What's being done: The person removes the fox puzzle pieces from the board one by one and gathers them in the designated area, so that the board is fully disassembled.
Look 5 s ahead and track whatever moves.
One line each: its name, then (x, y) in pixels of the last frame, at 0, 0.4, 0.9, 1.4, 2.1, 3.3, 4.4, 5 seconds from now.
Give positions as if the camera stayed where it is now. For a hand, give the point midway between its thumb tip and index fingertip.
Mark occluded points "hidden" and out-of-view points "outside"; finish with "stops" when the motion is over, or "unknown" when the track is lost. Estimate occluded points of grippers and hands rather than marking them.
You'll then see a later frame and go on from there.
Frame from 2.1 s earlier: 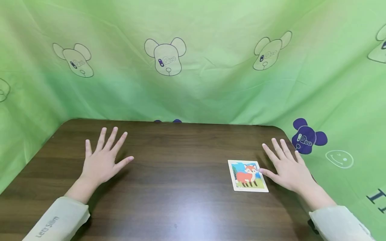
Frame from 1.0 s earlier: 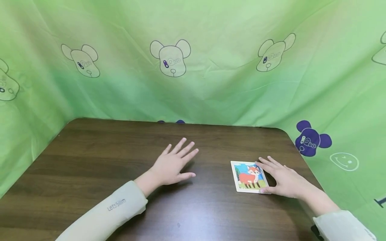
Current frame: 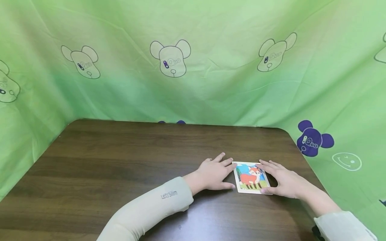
wooden fox puzzle board: (252, 178) (252, 178) (248, 178) (239, 174) (225, 168) (207, 172) (193, 179) (191, 180)
left hand: (247, 176) (249, 177) (245, 176) (235, 172) (222, 166) unknown
right hand: (267, 178) (266, 178) (263, 177) (255, 174) (241, 168) (224, 173) (212, 180) (208, 178)

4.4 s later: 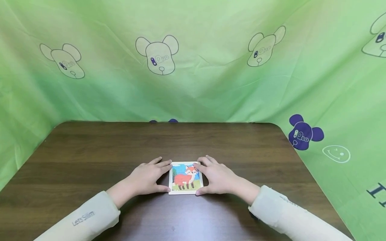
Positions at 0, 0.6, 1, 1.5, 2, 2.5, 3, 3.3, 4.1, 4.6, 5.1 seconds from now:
right hand: (204, 178) (201, 176) (190, 173) (184, 172) (184, 173) (182, 172) (183, 172) (183, 172) (184, 167) stops

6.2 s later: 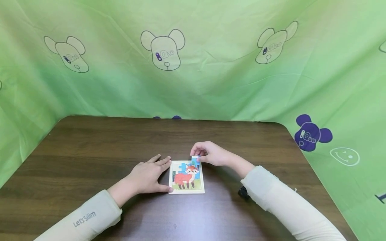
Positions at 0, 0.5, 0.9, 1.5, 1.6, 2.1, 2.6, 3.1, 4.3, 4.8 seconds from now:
blue and green corner puzzle piece: (196, 161) (209, 159) (211, 158) stops
right hand: (204, 158) (217, 157) unknown

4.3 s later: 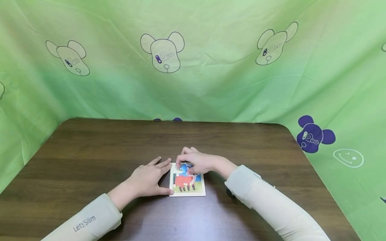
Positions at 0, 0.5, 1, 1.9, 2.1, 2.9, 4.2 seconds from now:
blue puzzle piece with fox ear: (185, 169) (185, 168) (188, 166) (198, 164) (201, 163) (219, 159) (226, 159)
right hand: (194, 172) (193, 171) (196, 168) (207, 166) (210, 165) (227, 159) (235, 158)

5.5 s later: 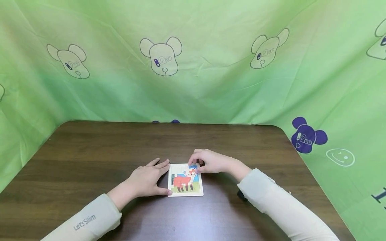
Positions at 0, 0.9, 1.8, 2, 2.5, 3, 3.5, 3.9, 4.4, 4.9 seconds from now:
corner puzzle piece with fox head: (194, 169) (194, 169) (194, 169) (194, 169) (197, 168) (203, 167) (212, 163) (222, 162) (230, 162) (237, 161)
right hand: (203, 169) (202, 173) (203, 172) (202, 172) (205, 171) (212, 170) (221, 166) (230, 165) (238, 164) (245, 163)

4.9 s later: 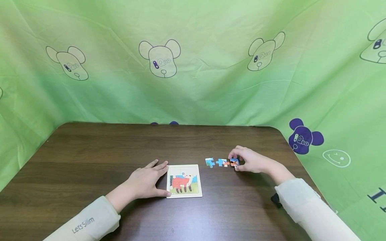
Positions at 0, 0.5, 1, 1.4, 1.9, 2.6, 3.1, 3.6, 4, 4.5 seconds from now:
right hand: (243, 164) (242, 164) (243, 164) (237, 163) (216, 165) (192, 176) (189, 179) stops

